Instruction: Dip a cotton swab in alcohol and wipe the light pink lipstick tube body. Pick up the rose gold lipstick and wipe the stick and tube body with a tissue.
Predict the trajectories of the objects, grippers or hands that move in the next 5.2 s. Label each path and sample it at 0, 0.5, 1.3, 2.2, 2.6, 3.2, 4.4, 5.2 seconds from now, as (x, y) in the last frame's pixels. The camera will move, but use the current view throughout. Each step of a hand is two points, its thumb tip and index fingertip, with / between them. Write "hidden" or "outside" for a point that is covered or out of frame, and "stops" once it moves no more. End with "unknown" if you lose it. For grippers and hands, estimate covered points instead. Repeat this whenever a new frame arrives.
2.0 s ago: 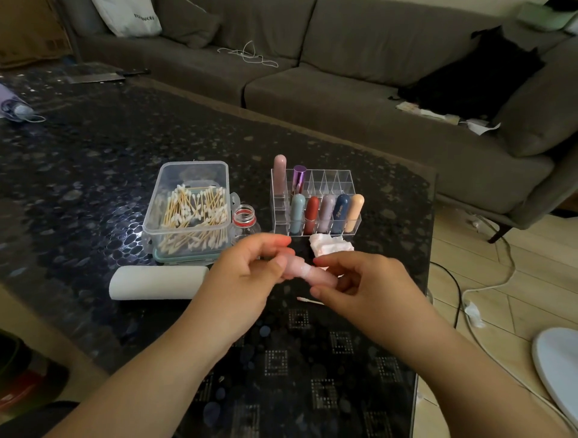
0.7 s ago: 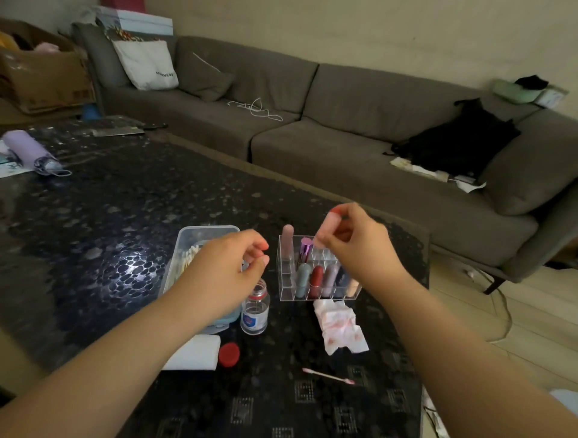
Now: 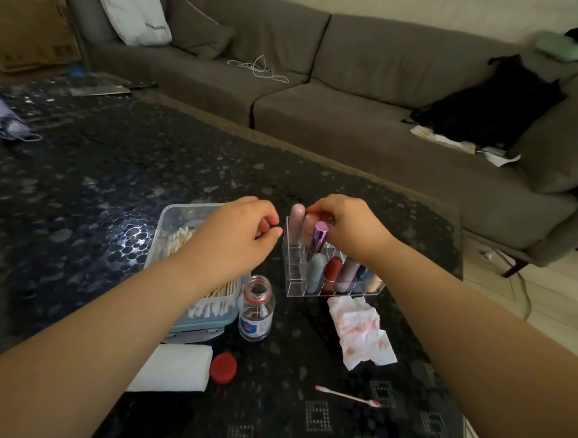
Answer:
rose gold lipstick: (315, 250) (313, 290) (307, 391) (298, 317) (302, 320) (305, 319) (327, 370) (318, 337)
metallic purple lipstick cap: (320, 234) (325, 230) (348, 387) (351, 321) (311, 358) (337, 436) stops
left hand: (281, 226)/(281, 222) (285, 235)/(285, 230) (340, 408)/(338, 423) (285, 357)/(296, 351) (299, 373)/(310, 363) (297, 351)/(313, 360) (316, 372)/(349, 392) (321, 376)/(332, 362)
right hand: (322, 224)/(305, 210) (307, 230)/(313, 229) (358, 337)/(358, 371) (349, 327)/(352, 321) (306, 355)/(310, 333) (354, 322)/(341, 314) (358, 345)/(337, 343) (367, 344)/(348, 284)

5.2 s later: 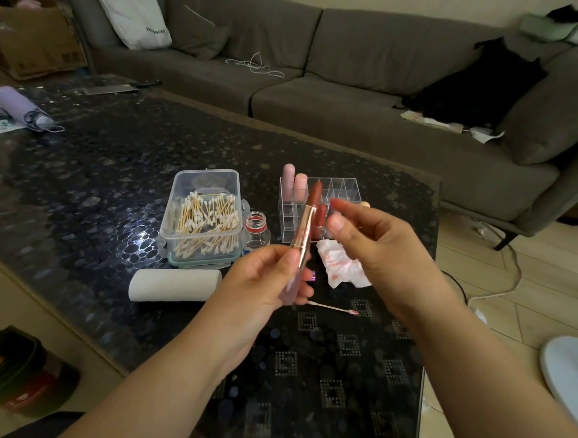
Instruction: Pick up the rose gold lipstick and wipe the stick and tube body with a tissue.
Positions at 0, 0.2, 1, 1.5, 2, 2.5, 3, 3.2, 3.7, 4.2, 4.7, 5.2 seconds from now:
rose gold lipstick: (301, 242) (294, 238) (327, 245) (327, 242) (320, 242) (325, 235) (331, 240) (329, 234) (330, 234) (334, 234) (332, 233) (332, 226)
stained white tissue: (341, 265) (341, 265) (343, 247) (347, 248) (335, 241) (340, 239) (348, 241) (347, 238) (346, 237) (349, 238) (346, 240) (338, 242)
left hand: (300, 254)/(311, 257) (295, 252)/(301, 255) (324, 264)/(329, 265) (328, 261)/(332, 268) (331, 259)/(323, 262) (318, 252)/(321, 258) (316, 246)/(340, 272) (325, 255)/(334, 267) (328, 259)/(329, 264) (324, 252)/(334, 265) (317, 245)/(336, 271) (317, 244)/(328, 264)
right hand: (328, 219)/(321, 200) (368, 232)/(377, 228) (345, 240)/(337, 245) (341, 239)/(328, 247) (335, 224)/(311, 236) (341, 218)/(315, 226) (345, 212)/(321, 223) (348, 213)/(321, 223) (348, 211)/(321, 222) (347, 210)/(321, 221) (342, 218)/(316, 227) (337, 222)/(313, 235)

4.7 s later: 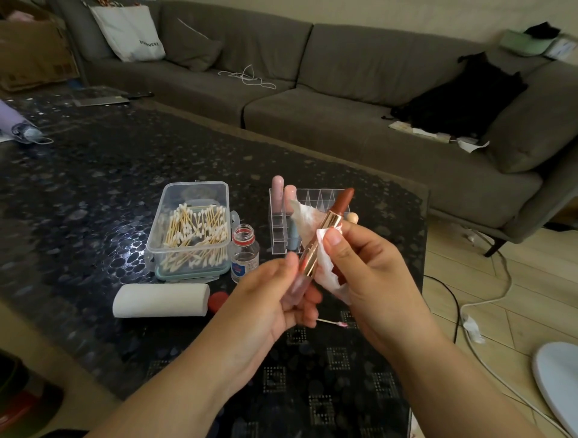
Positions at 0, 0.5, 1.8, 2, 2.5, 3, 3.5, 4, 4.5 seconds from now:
rose gold lipstick: (316, 247) (315, 240) (315, 234) (317, 241) (314, 238) (296, 238) (285, 243) (266, 245) (276, 255)
metallic purple lipstick cap: hidden hidden hidden hidden hidden hidden (296, 282) (290, 279) (302, 261)
stained white tissue: (326, 256) (320, 257) (313, 262) (320, 266) (316, 267) (328, 243) (332, 267) (365, 271) (365, 271)
left hand: (302, 259)/(321, 285) (301, 258)/(312, 278) (309, 277)/(308, 277) (299, 260)/(316, 282) (311, 279)/(317, 268) (297, 271)/(304, 263) (285, 276)/(291, 266) (276, 274)/(276, 262) (286, 282)/(286, 277)
right hand: (325, 232)/(300, 241) (321, 236)/(298, 249) (316, 240)/(292, 250) (319, 235)/(297, 251) (311, 242)/(297, 252) (331, 239)/(326, 242) (336, 255)/(337, 254) (302, 280)/(299, 261) (303, 263)/(299, 250)

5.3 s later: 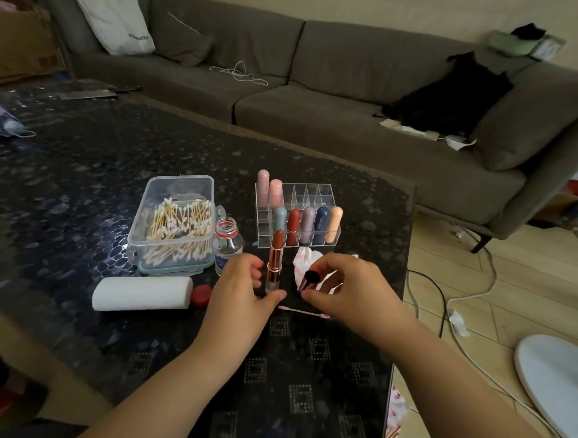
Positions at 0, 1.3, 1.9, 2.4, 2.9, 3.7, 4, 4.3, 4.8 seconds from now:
metallic purple lipstick cap: (309, 281) (314, 285) (308, 277) (309, 289) (312, 273) (305, 275) (279, 286) (233, 303) (234, 314)
stained white tissue: (307, 263) (322, 301) (310, 266) (315, 293) (311, 259) (311, 261) (338, 242) (300, 264) (310, 283)
pink-stained cotton swab: (303, 312) (303, 312) (303, 312) (303, 312) (303, 312) (303, 312) (303, 312) (303, 312) (283, 345)
left hand: (285, 289)/(270, 267) (317, 291)/(321, 282) (307, 279)/(317, 270) (299, 273)/(318, 285) (306, 276)/(309, 277) (303, 281)/(304, 273) (285, 289)/(295, 273) (251, 309)/(258, 287) (250, 309)/(257, 284)
right hand: (296, 289)/(300, 275) (331, 287)/(314, 275) (325, 278)/(309, 266) (315, 278)/(308, 275) (315, 268)/(307, 269) (316, 265)/(309, 270) (340, 255)/(337, 251) (309, 277)/(309, 258) (280, 348)/(288, 341)

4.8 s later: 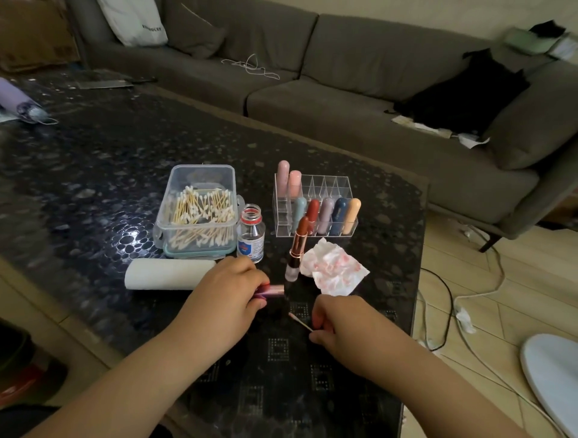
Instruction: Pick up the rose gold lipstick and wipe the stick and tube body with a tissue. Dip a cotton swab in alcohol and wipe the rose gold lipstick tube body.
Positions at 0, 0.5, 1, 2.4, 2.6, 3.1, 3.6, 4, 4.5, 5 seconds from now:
rose gold lipstick: (297, 249) (297, 249) (305, 242) (331, 224) (334, 225) (340, 222) (343, 221) (342, 219) (348, 215) (345, 220)
metallic purple lipstick cap: (269, 291) (288, 297) (288, 297) hidden hidden hidden hidden hidden hidden hidden
pink-stained cotton swab: (306, 326) (330, 262) (342, 241) (364, 212) (365, 212) (370, 209) (371, 208) stops
left hand: (275, 292)/(280, 269) (297, 269)/(284, 237) (308, 257)/(299, 251) (323, 260)/(333, 250) (323, 261)/(336, 253) (324, 262)/(337, 252) (328, 257)/(339, 260) (326, 257)/(333, 253) (327, 256)/(340, 258) (324, 254)/(346, 257)
right hand: (302, 329)/(310, 323) (330, 265)/(321, 259) (343, 243)/(339, 243) (359, 218)/(350, 218) (359, 216)/(352, 218) (365, 214)/(356, 214) (368, 213)/(359, 210) stops

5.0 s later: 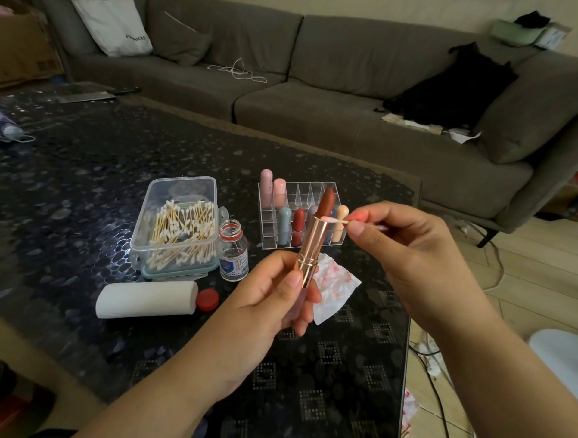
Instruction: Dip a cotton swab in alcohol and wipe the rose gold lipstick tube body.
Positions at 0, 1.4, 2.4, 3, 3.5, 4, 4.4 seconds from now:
left hand: (302, 276)/(326, 277) (308, 283)/(323, 280) (307, 282)/(313, 283) (320, 290)/(319, 282) (309, 287)/(313, 285) (302, 275)/(335, 280) (318, 289)/(317, 277)

